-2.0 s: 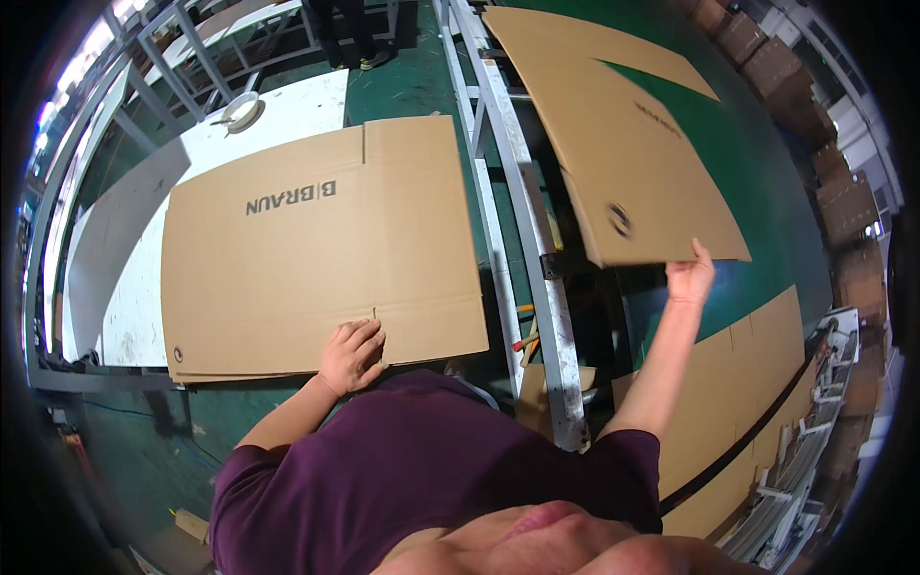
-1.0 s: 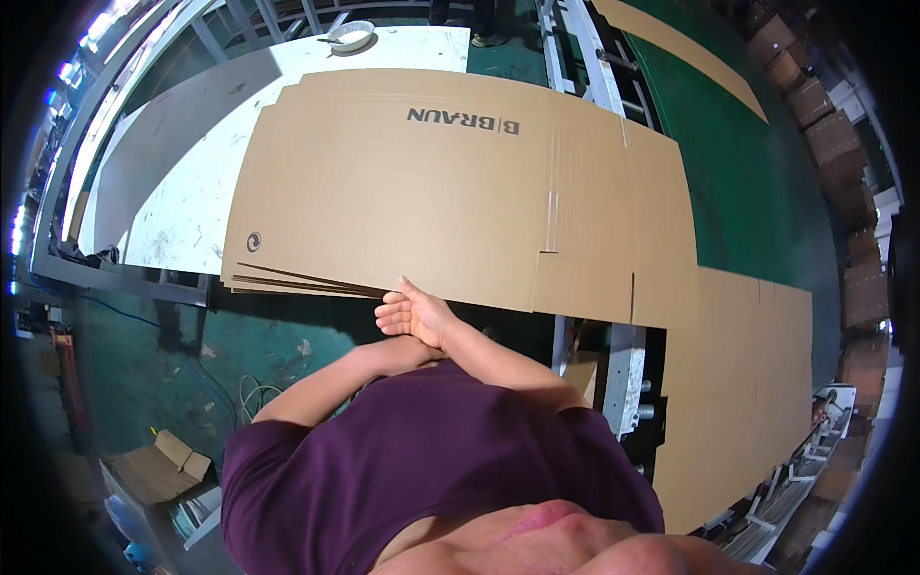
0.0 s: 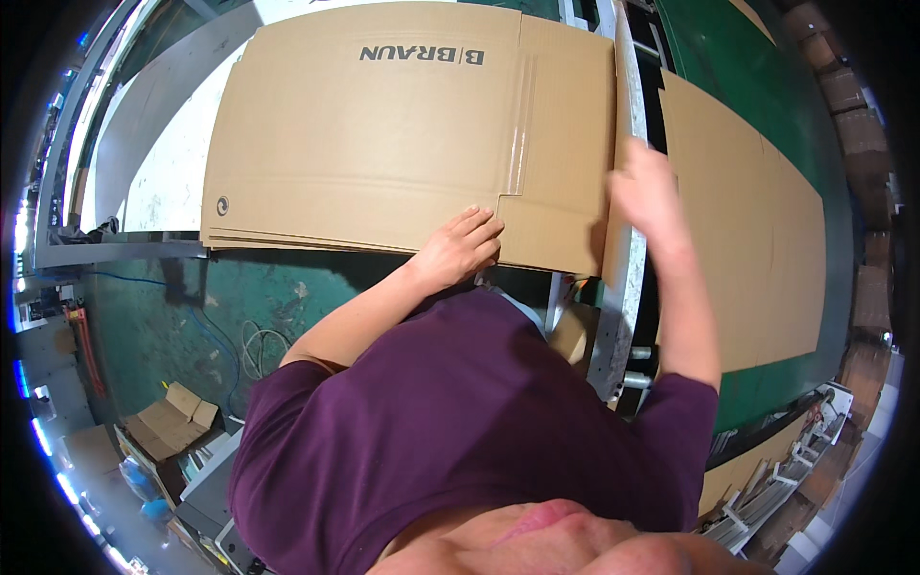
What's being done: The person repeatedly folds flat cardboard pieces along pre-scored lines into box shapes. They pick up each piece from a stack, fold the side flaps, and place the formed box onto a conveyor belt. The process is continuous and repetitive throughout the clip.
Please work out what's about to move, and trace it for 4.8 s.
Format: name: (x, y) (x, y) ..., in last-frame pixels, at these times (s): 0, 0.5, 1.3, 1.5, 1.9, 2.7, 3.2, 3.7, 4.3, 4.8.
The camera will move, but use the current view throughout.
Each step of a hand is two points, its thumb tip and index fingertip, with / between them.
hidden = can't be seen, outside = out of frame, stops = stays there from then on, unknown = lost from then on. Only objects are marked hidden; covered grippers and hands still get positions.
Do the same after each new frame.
brown B|BRAUN cardboard box blank: (417, 137) (404, 141) (556, 135) (556, 135) (556, 135) (556, 135) (556, 135) hidden hidden hidden
brown B|BRAUN cardboard box blank: hidden (739, 363) (739, 363) (739, 363) (753, 311) (703, 217) (686, 94) (424, 114) (439, 156) (455, 153)
left hand: (490, 258)/(498, 240) (492, 258)/(498, 234) (446, 252)/(462, 232) (447, 234)/(462, 217) (488, 211)/(504, 200) (455, 214)/(468, 206) (483, 266)/(493, 238) (491, 262)/(497, 244) (431, 297)/(437, 285) (496, 281)/(505, 262)
right hand: (622, 171)/(626, 162) (515, 168)/(527, 161) (615, 212)/(640, 200) (676, 354)/(690, 354) (677, 360)/(686, 351) (653, 275)/(651, 283) (677, 175)/(689, 163) (489, 224)/(493, 203) (420, 273)/(410, 290) (693, 208)/(700, 204)

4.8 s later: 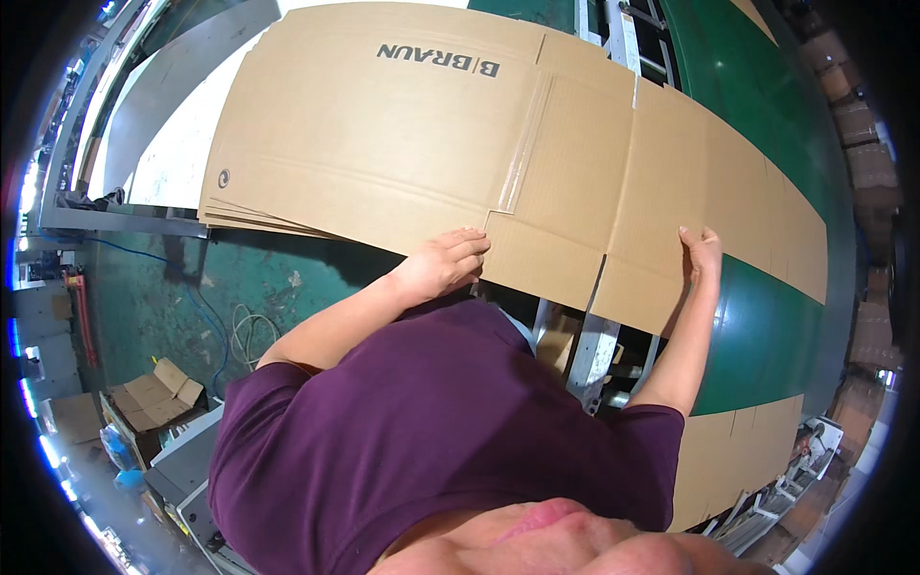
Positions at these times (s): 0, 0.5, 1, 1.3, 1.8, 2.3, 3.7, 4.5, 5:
brown B|BRAUN cardboard box blank: (446, 151) (410, 131) (404, 142) (419, 147) (417, 167) (421, 169) (381, 136) (390, 137) (437, 134)
left hand: (472, 279)/(482, 260) (474, 270)/(478, 253) (369, 172)/(354, 142) (254, 102)/(240, 107) (216, 100)/(220, 115) (214, 103)/(207, 130) (494, 267)/(491, 257) (491, 268)/(487, 256) (448, 263)/(464, 242)
right hand: (685, 226)/(694, 223) (506, 160)/(512, 156) (544, 152)/(584, 139) (575, 127)/(601, 131) (576, 129)/(603, 120) (573, 129)/(604, 118) (483, 171)/(496, 129) (596, 180)/(610, 160) (642, 423)/(665, 425)

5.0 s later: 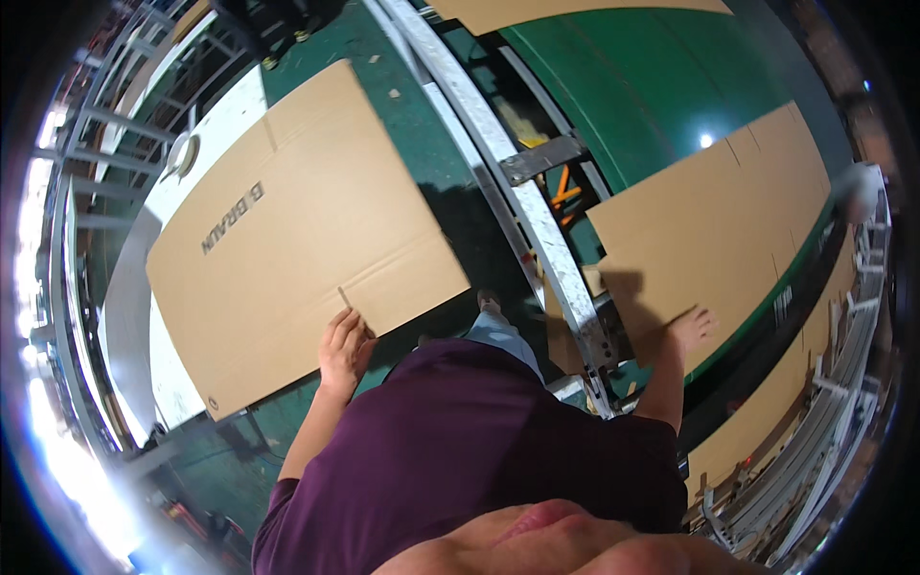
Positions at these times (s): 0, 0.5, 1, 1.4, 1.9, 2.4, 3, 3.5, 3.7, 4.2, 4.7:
brown B|BRAUN cardboard box blank: (302, 244) (302, 244) (302, 244) (302, 244) (287, 266) hidden hidden hidden hidden hidden hidden
brown B|BRAUN cardboard box blank: (712, 237) (703, 183) (708, 176) (673, 183) (567, 96) (304, 253) (320, 263) (289, 282) (295, 278) (330, 262) (343, 283)
left hand: (371, 342)/(364, 321) (370, 340)/(362, 321) (374, 341)/(368, 319) (373, 342)/(365, 321) (382, 330)/(375, 315) (392, 324)/(389, 303) (355, 399)/(342, 375) (370, 359)/(364, 351) (371, 362)/(363, 347) (177, 335)/(184, 342) (159, 334)/(173, 342)
right hand: (682, 322)/(705, 309) (672, 287)/(679, 267) (785, 268)/(792, 267) (673, 255)/(670, 256) (617, 186)/(609, 174) (340, 329)/(333, 323) (403, 265)/(403, 243) (354, 248)/(350, 201) (346, 278)/(340, 246) (365, 170)/(392, 127) (362, 157)/(388, 132)

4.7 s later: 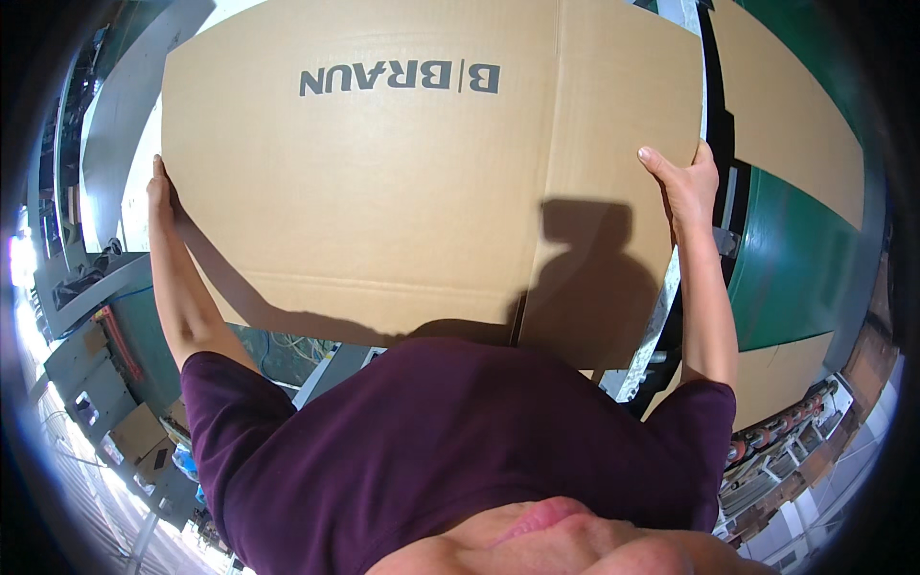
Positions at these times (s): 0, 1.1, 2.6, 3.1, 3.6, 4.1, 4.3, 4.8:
brown B|BRAUN cardboard box blank: (431, 180) (429, 170) (440, 128) (440, 128) (440, 128) hidden hidden hidden
brown B|BRAUN cardboard box blank: hidden (703, 517) (771, 329) (797, 290) (830, 262) (514, 349) (396, 477) (357, 498)
left hand: (156, 157)/(172, 166) (458, 297)/(462, 265) (490, 314)/(505, 288) (505, 321)/(522, 299) (503, 327)/(521, 304) (531, 315)/(539, 292) (537, 316)/(544, 298) (515, 330)/(514, 314)
right hand: (641, 149)/(667, 137) (646, 112)/(675, 110) (693, 380)/(705, 374) (807, 409)/(802, 411) (773, 244)/(773, 235) (581, 370)/(587, 327) (516, 351)/(509, 325) (428, 288)/(407, 301)

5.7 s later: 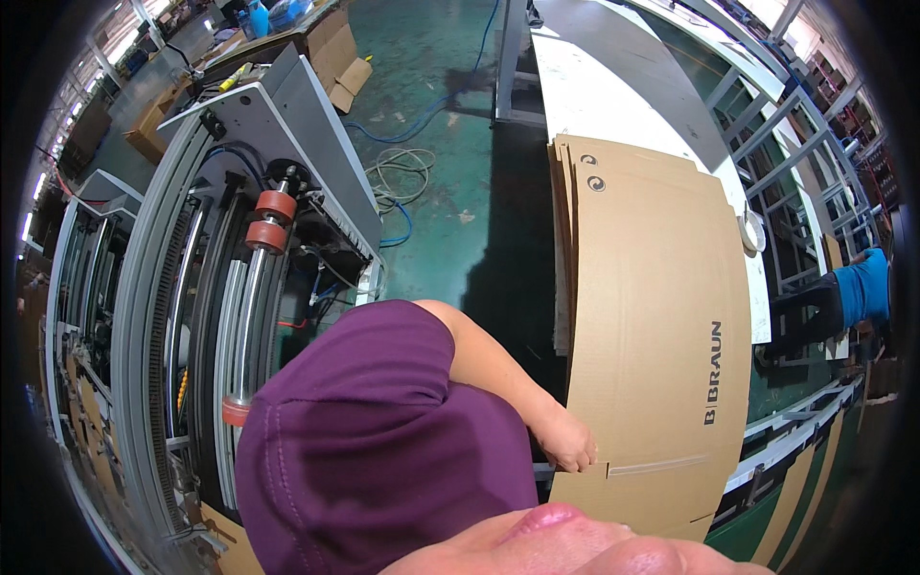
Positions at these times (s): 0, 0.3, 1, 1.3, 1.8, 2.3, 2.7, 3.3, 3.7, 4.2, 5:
brown B|BRAUN cardboard box blank: (661, 352) (651, 371) (608, 348) (592, 347) (564, 341) (562, 342) (587, 341) (610, 337) (622, 313) (640, 321) (640, 321)
left hand: (555, 468)/(564, 463) (558, 459)/(567, 453) (567, 424)/(600, 423) (642, 181)/(636, 162) (648, 148)/(625, 142) (652, 151)/(628, 139) (637, 308)/(655, 302) (565, 430)/(576, 435) (553, 402)/(568, 412) (558, 407)/(572, 414) (563, 420)/(578, 426)
right hand: (642, 491)/(651, 485) (643, 559)/(659, 551) (647, 485)/(658, 505) (666, 491)/(663, 500) (663, 492)/(663, 503) (667, 489)/(667, 502) (672, 479)/(665, 499) (674, 496)/(671, 506) (614, 559)/(625, 562) outside outside

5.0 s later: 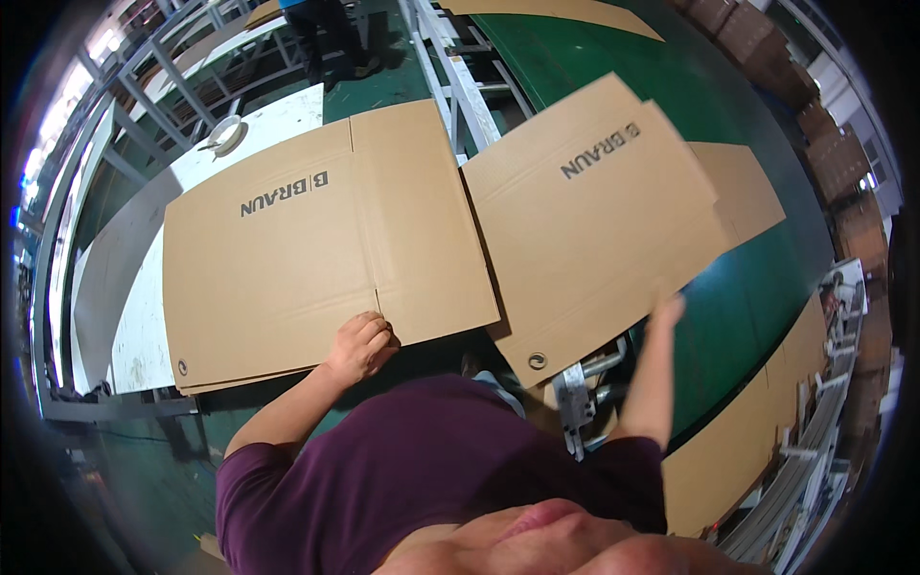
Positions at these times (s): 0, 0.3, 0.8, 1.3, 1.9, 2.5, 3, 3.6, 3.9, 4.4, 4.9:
brown B|BRAUN cardboard box blank: (597, 223) (573, 179) (608, 113) (382, 161) (195, 344) (229, 360) (307, 278) (256, 296) (271, 287) (270, 263) (283, 241)
left hand: (394, 349)/(392, 337) (391, 350)/(390, 335) (397, 345)/(399, 323) (406, 339)/(405, 318) (410, 343)/(416, 323) (397, 377)/(387, 362) (393, 351)/(389, 341) (400, 350)/(391, 345) (374, 345)/(354, 312) (157, 292)/(163, 301) (152, 286)/(160, 307)
right hand: (657, 280)/(664, 287) (572, 248)/(571, 245) (695, 112)/(693, 112) (505, 189)/(518, 169) (308, 347)/(299, 343) (396, 319)/(381, 321) (572, 213)/(567, 196) (379, 286)/(383, 260) (404, 202)/(437, 169) (423, 166)/(444, 154) (419, 171)/(441, 152)

